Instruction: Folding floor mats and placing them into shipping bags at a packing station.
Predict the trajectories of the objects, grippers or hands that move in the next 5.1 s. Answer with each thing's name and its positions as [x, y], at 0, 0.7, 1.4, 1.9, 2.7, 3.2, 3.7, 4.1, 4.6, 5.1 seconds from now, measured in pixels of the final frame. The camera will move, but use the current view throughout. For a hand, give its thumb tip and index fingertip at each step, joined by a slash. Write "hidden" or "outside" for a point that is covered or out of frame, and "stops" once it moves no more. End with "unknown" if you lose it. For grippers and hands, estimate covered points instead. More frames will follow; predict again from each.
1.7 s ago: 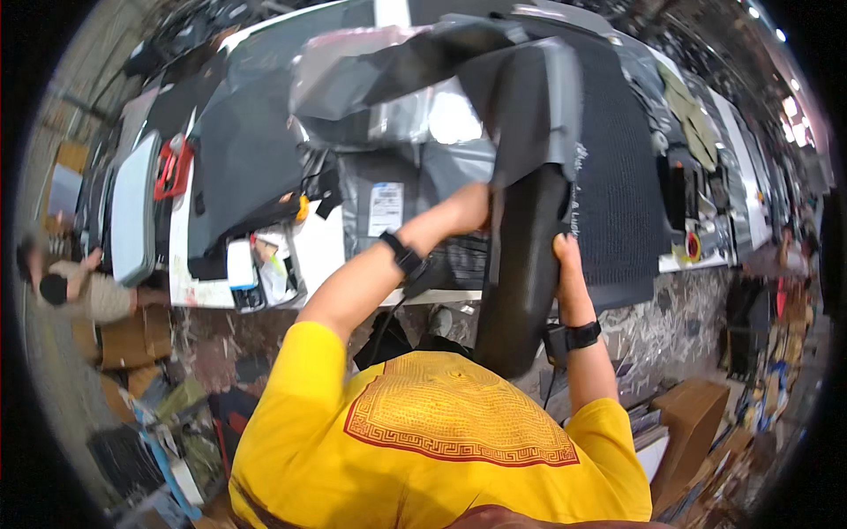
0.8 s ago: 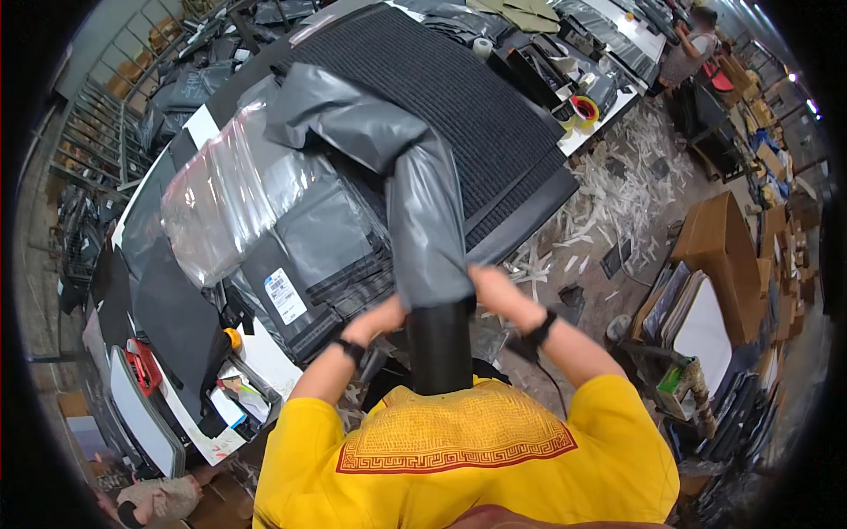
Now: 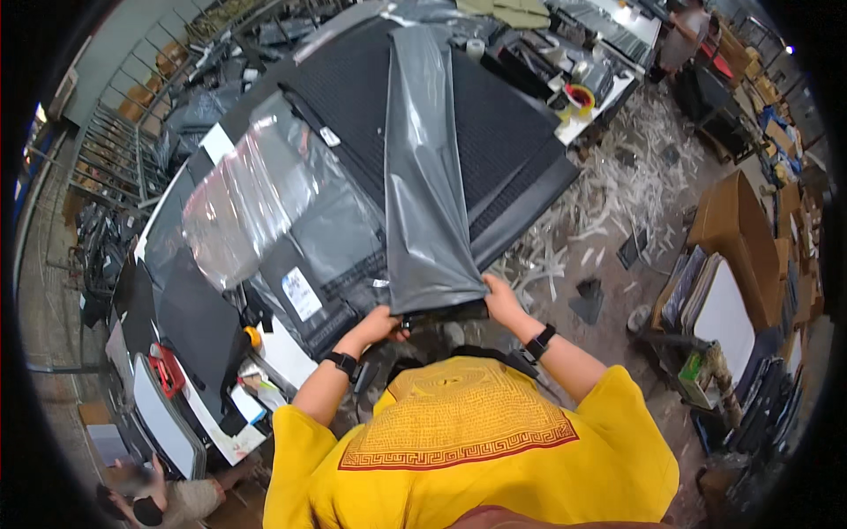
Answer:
gray plastic shipping bag: [426, 179] [423, 212] [428, 213] [415, 228] [453, 255] [451, 278] [453, 309] [440, 281] [442, 249] [456, 272]
small black packet: hidden hidden hidden hidden [250, 295] [417, 400] [458, 410] hidden hidden hidden
left hand: [400, 319]/[409, 321] [469, 336]/[473, 329] [386, 306]/[400, 294] [376, 335]/[361, 286] [264, 313]/[265, 314] [404, 415]/[404, 406] [455, 425]/[454, 404] [470, 342]/[472, 334] [476, 231]/[481, 221] [468, 340]/[471, 328]
right hand: [486, 292]/[479, 280] [470, 335]/[459, 333] [500, 331]/[500, 332] [552, 345]/[548, 329] [515, 413]/[514, 411] [501, 404]/[508, 380] [472, 380]/[470, 378] [471, 399]/[474, 399] [487, 385]/[490, 384] [486, 393]/[487, 392]

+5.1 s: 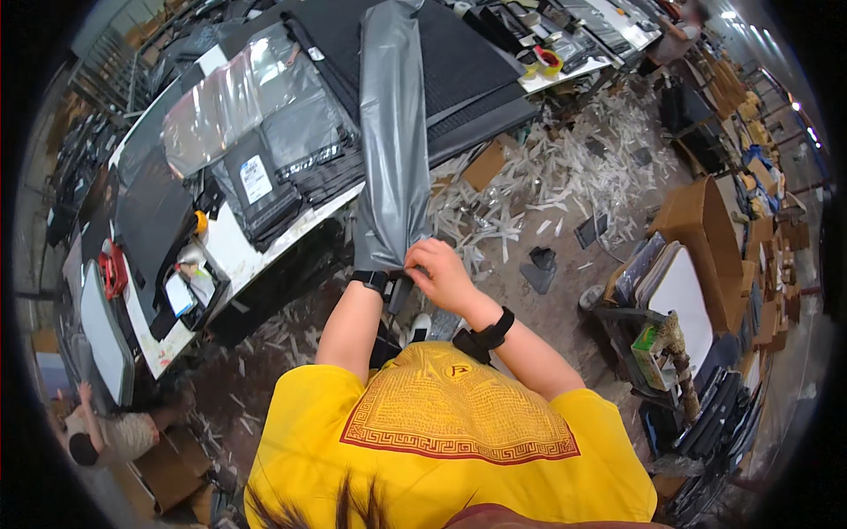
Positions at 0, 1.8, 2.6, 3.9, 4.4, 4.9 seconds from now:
gray plastic shipping bag: [394, 139] [400, 73] [393, 84] [393, 84] [396, 73] [404, 87]
white and blue shipping label: [255, 179] [255, 179] [255, 179] [383, 101] [399, 78] [414, 100]
left hand: [403, 231]/[407, 221] [380, 102]/[379, 112] [255, 211]/[251, 213] [373, 93]/[376, 90] [401, 95]/[407, 83] [392, 113]/[373, 94]
right hand: [414, 272]/[414, 267] [403, 71]/[414, 79] [361, 89]/[351, 75] [383, 103]/[383, 105] [403, 104]/[411, 74] [412, 120]/[435, 109]

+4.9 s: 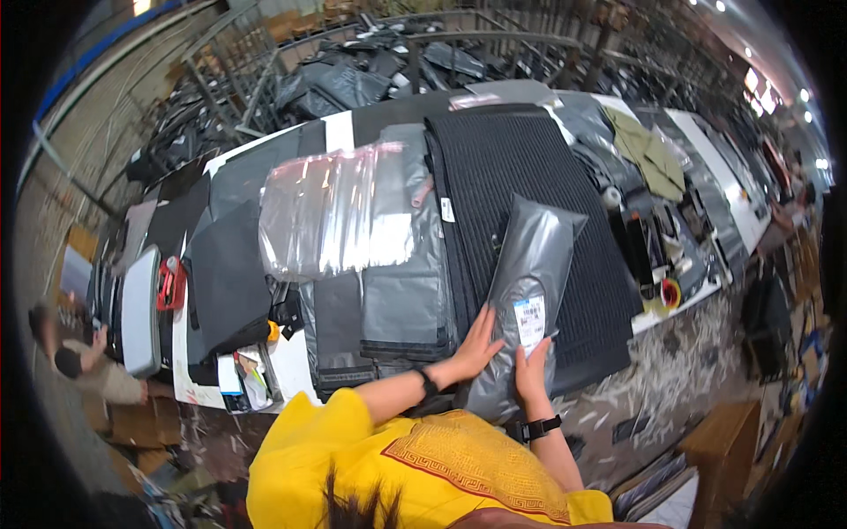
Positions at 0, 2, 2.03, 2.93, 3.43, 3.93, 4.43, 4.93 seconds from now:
ribbed Happy & Lucky floor mat: [529, 212] [529, 212] [529, 212] [524, 244] [517, 216] [512, 233] [550, 250] [556, 247]
left hand: [502, 342]/[494, 309] [354, 334]/[366, 333] [368, 353]/[380, 351] [505, 331]/[497, 326] [538, 324]/[535, 322] [506, 342]/[499, 336] [523, 312]/[521, 315] [511, 339]/[504, 340]
right hand: [518, 348]/[545, 338] [447, 406]/[460, 400] [455, 418]/[467, 413] [502, 445]/[509, 434] [559, 338]/[567, 327] [528, 375]/[546, 370] [517, 370]/[532, 369] [524, 358]/[525, 362]

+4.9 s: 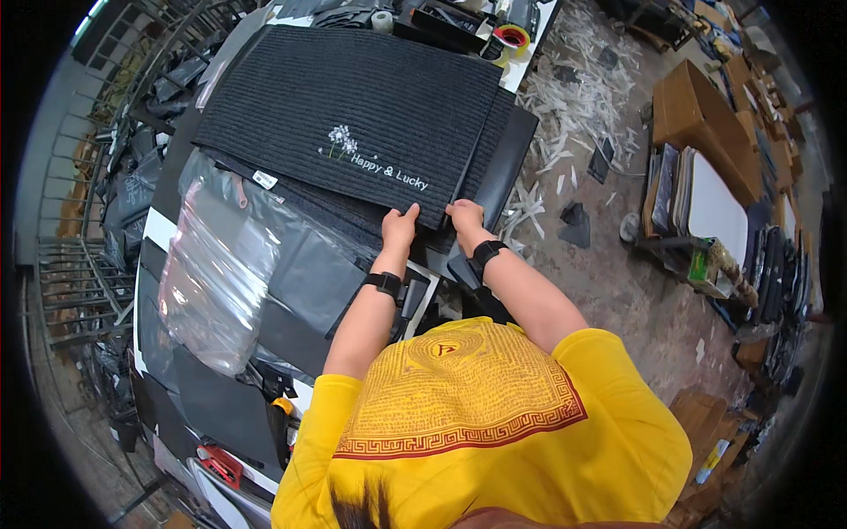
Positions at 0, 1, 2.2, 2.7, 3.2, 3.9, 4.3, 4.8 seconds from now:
ribbed Happy & Lucky floor mat: [355, 108] [345, 128] [287, 114] [277, 114] [285, 119] [318, 130] [346, 145] [328, 115]
ribbed Happy & Lucky floor mat: [487, 152] [470, 187] [345, 167] [345, 160] [346, 161] [398, 221] hidden hidden
left hand: [415, 208]/[411, 214] [388, 243]/[386, 236] [413, 133]/[408, 132] [425, 140]/[421, 130] [409, 134]/[407, 137] [372, 175]/[372, 200] [410, 244]/[409, 265] [349, 227]/[368, 239]
right hand: [445, 207]/[450, 208] [446, 223]/[445, 224] [454, 224]/[455, 215] [463, 217]/[457, 212] [460, 224]/[458, 213] [449, 223]/[450, 223] [456, 202]/[432, 207] [474, 124]/[463, 118]

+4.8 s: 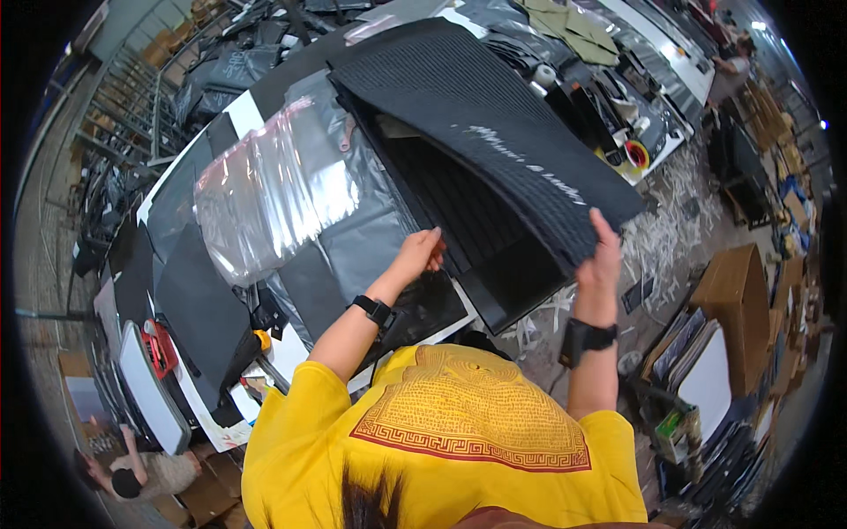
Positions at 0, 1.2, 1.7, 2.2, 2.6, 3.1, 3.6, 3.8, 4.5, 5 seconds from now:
ribbed Happy & Lucky floor mat: [496, 132] [482, 150] [489, 168] [496, 173] [487, 163] [482, 163] [503, 173] [498, 175] [497, 174] [527, 207]
white shipping label: [394, 128] [368, 203] [335, 251] stops
small black packet: hidden hidden hidden hidden hidden hidden hidden [267, 319] [404, 206] [517, 153]
left hand: [438, 228]/[444, 248] [356, 198]/[357, 190] [332, 238]/[333, 224] [335, 243]/[338, 228] [339, 293]/[335, 296] [283, 350]/[282, 352] [289, 337]/[283, 336] [293, 340]/[278, 334] [403, 213]/[405, 224] [388, 171]/[404, 173]
right hand: [596, 217]/[589, 205] [615, 257]/[610, 248] [593, 292]/[585, 288] [577, 311]/[575, 301] [537, 296]/[527, 300] [542, 298]/[528, 307] [570, 310]/[562, 310] [566, 311]/[560, 308] [585, 305]/[585, 289] [654, 331]/[651, 313]

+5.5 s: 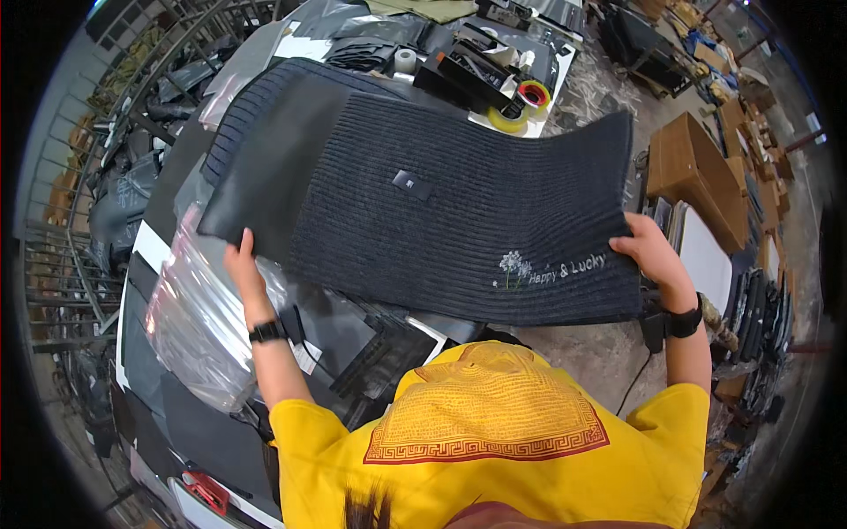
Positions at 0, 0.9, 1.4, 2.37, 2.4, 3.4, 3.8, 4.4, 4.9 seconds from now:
ribbed Happy & Lucky floor mat: [430, 205] [409, 202] [426, 208] [479, 233] [491, 237] [553, 271] [524, 279] [443, 344] [428, 319]
left hand: [247, 230]/[248, 227] [449, 302]/[472, 265] [475, 305]/[482, 281] [475, 278]/[443, 274] [505, 292]/[472, 290] [486, 328]/[485, 320] [378, 399]/[378, 397] [293, 435]/[293, 432] [272, 457]/[274, 454]
right hand: [615, 243]/[607, 227] [393, 300]/[381, 278] [492, 326]/[496, 335] [507, 205]/[515, 190] [525, 208]/[531, 191] [600, 281]/[596, 263] [579, 291]/[571, 272] [504, 359]/[494, 338] [492, 330]/[487, 307]

